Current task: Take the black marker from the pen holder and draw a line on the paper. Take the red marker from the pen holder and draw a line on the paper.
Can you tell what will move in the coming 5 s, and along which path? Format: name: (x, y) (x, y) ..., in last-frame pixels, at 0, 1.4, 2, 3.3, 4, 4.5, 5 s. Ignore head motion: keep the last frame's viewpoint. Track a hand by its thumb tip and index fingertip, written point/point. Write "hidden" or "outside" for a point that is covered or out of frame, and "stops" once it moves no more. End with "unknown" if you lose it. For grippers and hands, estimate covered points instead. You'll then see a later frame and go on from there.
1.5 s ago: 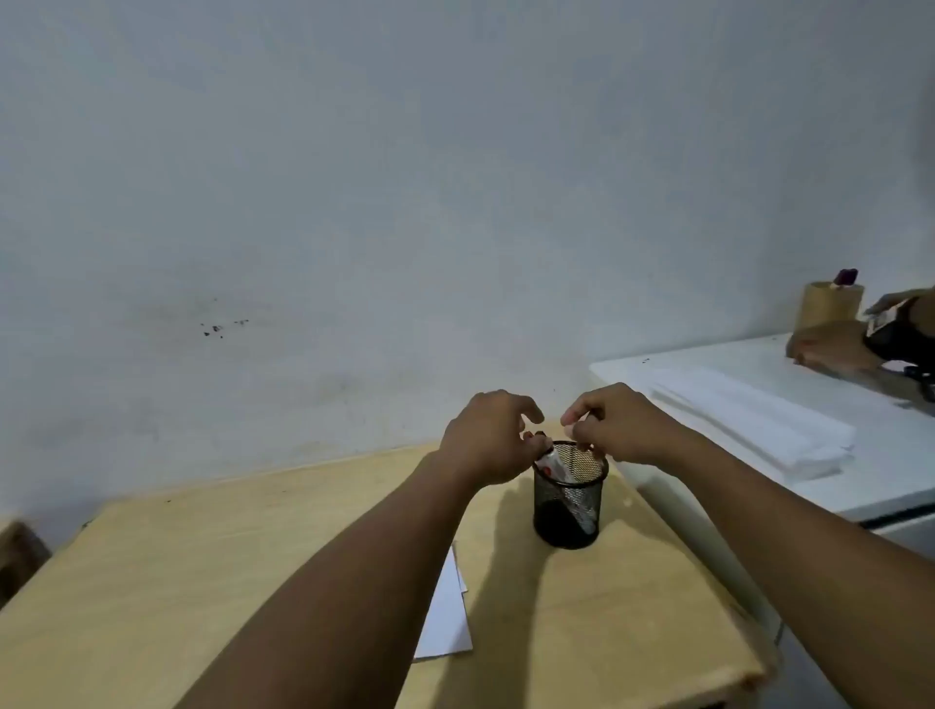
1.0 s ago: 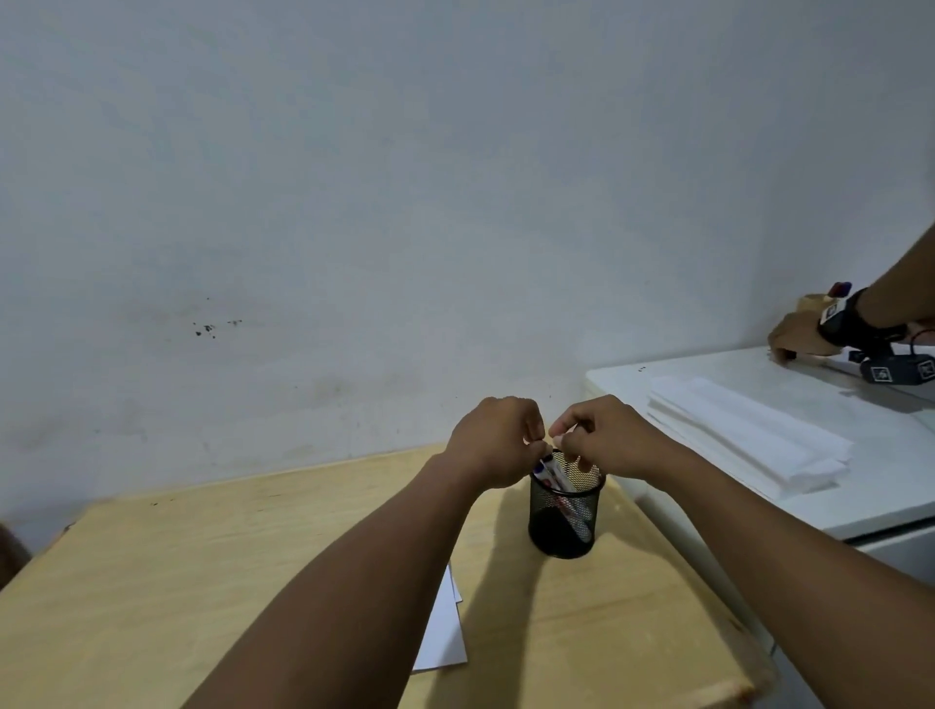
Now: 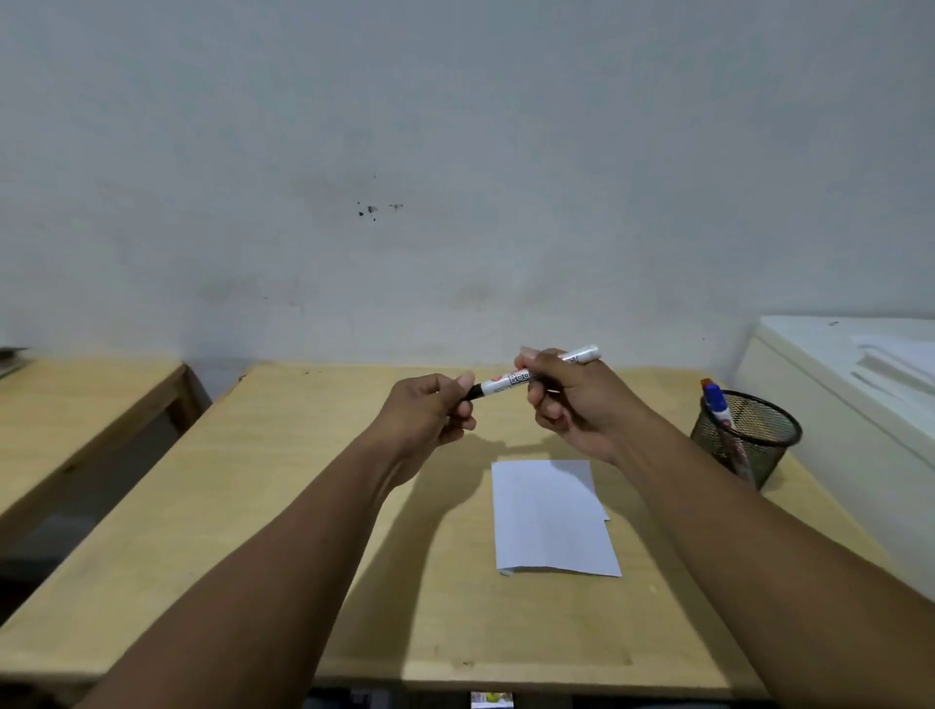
black marker: (532, 373) (563, 441) (552, 449) (707, 344) hidden hidden hidden
red marker: (725, 427) (725, 427) (725, 427) hidden hidden hidden (632, 335)
black marker cap: (472, 392) (460, 470) (459, 470) (633, 347) hidden hidden hidden
red marker cap: (707, 384) (707, 384) (707, 384) hidden hidden hidden (599, 298)
left hand: (473, 378)/(462, 401) (510, 507)/(486, 452) (510, 509)/(485, 454) (623, 343)/(622, 352) (715, 386)/(719, 368) (718, 385)/(707, 388) (597, 272)/(594, 289)
right hand: (519, 353)/(523, 371) (512, 441)/(523, 455) (500, 456)/(513, 467) (682, 334)/(673, 345) (761, 375)/(762, 389) (752, 366)/(749, 375) (633, 339)/(632, 331)

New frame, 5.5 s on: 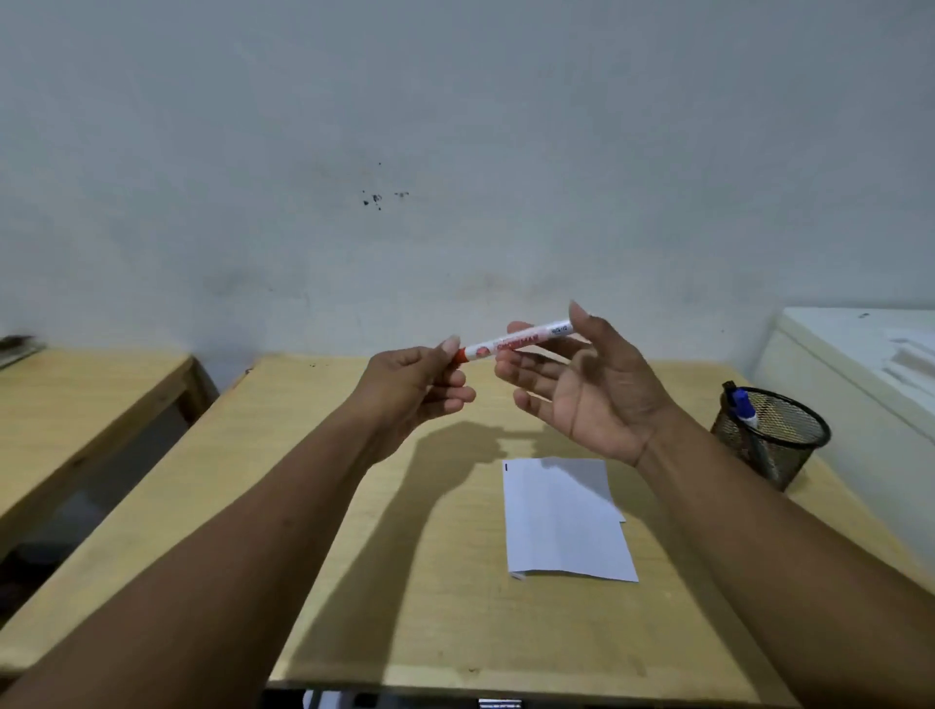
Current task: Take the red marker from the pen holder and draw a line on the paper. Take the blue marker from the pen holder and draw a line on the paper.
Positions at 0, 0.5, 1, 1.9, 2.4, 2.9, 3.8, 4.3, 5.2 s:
red marker: (511, 342) (608, 374) (578, 438) (593, 422) (682, 320) (750, 332) (747, 429) stops
blue marker: (755, 434) (755, 434) (755, 434) (755, 434) (755, 434) (755, 434) (755, 434) (761, 443) (757, 366)
red marker cap: (457, 357) (466, 414) (473, 463) (473, 458) (554, 339) (667, 337) (732, 389) stops
blue marker cap: (742, 402) (742, 402) (742, 402) (742, 402) (742, 402) (742, 402) (742, 402) (759, 413) (734, 301)
left hand: (457, 341)/(465, 366) (451, 426)/(445, 441) (519, 485)/(488, 454) (510, 485)/(488, 454) (556, 346)/(549, 346) (671, 343)/(665, 344) (757, 415)/(756, 381) (755, 421)/(761, 394) (752, 315)/(733, 316)
right hand: (554, 312)/(503, 338) (574, 364)/(551, 375) (530, 439)/(536, 452) (542, 418)/(549, 429) (651, 318)/(635, 327) (713, 318)/(705, 334) (804, 365)/(807, 378) (780, 366)/(777, 373) (760, 319)/(751, 339)

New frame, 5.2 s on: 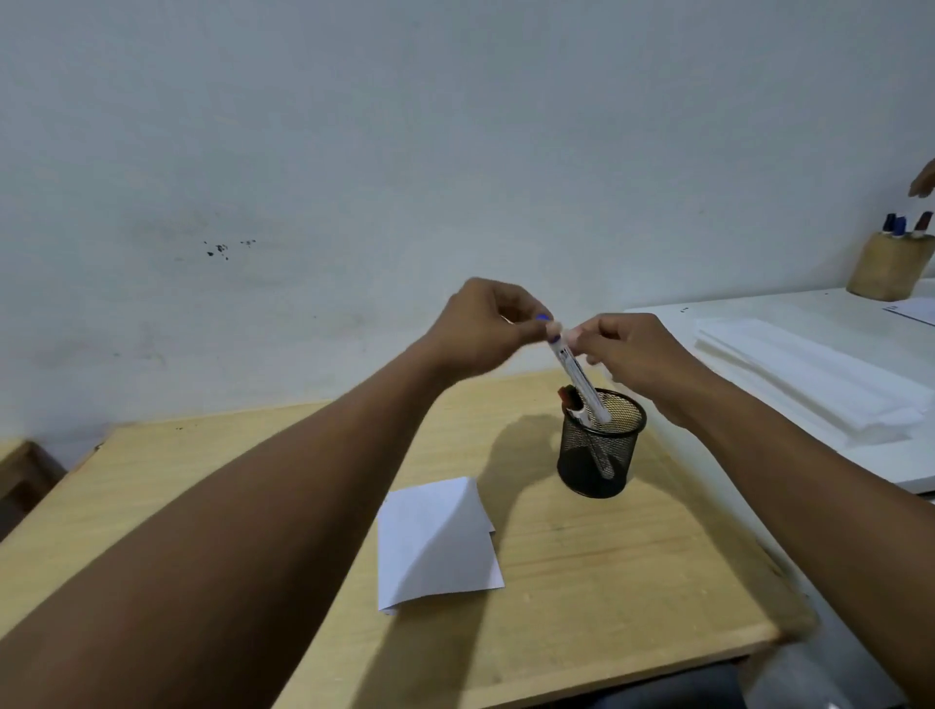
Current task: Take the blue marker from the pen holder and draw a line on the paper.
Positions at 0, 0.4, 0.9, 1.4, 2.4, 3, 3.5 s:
blue marker: (576, 371) (416, 368) (426, 395) (453, 446) (466, 419) (562, 289) (570, 322)
blue marker cap: (544, 319) (352, 352) (302, 444) (347, 508) (345, 492) (452, 318) (502, 334)
left hand: (556, 329)/(545, 331) (350, 327)/(351, 358) (302, 419)/(294, 464) (386, 511)/(345, 506) (357, 503)/(343, 501) (451, 309)/(457, 325) (501, 328)/(504, 340)
right hand: (569, 331)/(568, 349) (403, 349)/(394, 357) (389, 386)/(395, 394) (408, 461)/(410, 467) (413, 422)/(423, 426) (529, 283)/(517, 297) (535, 317)/(529, 331)

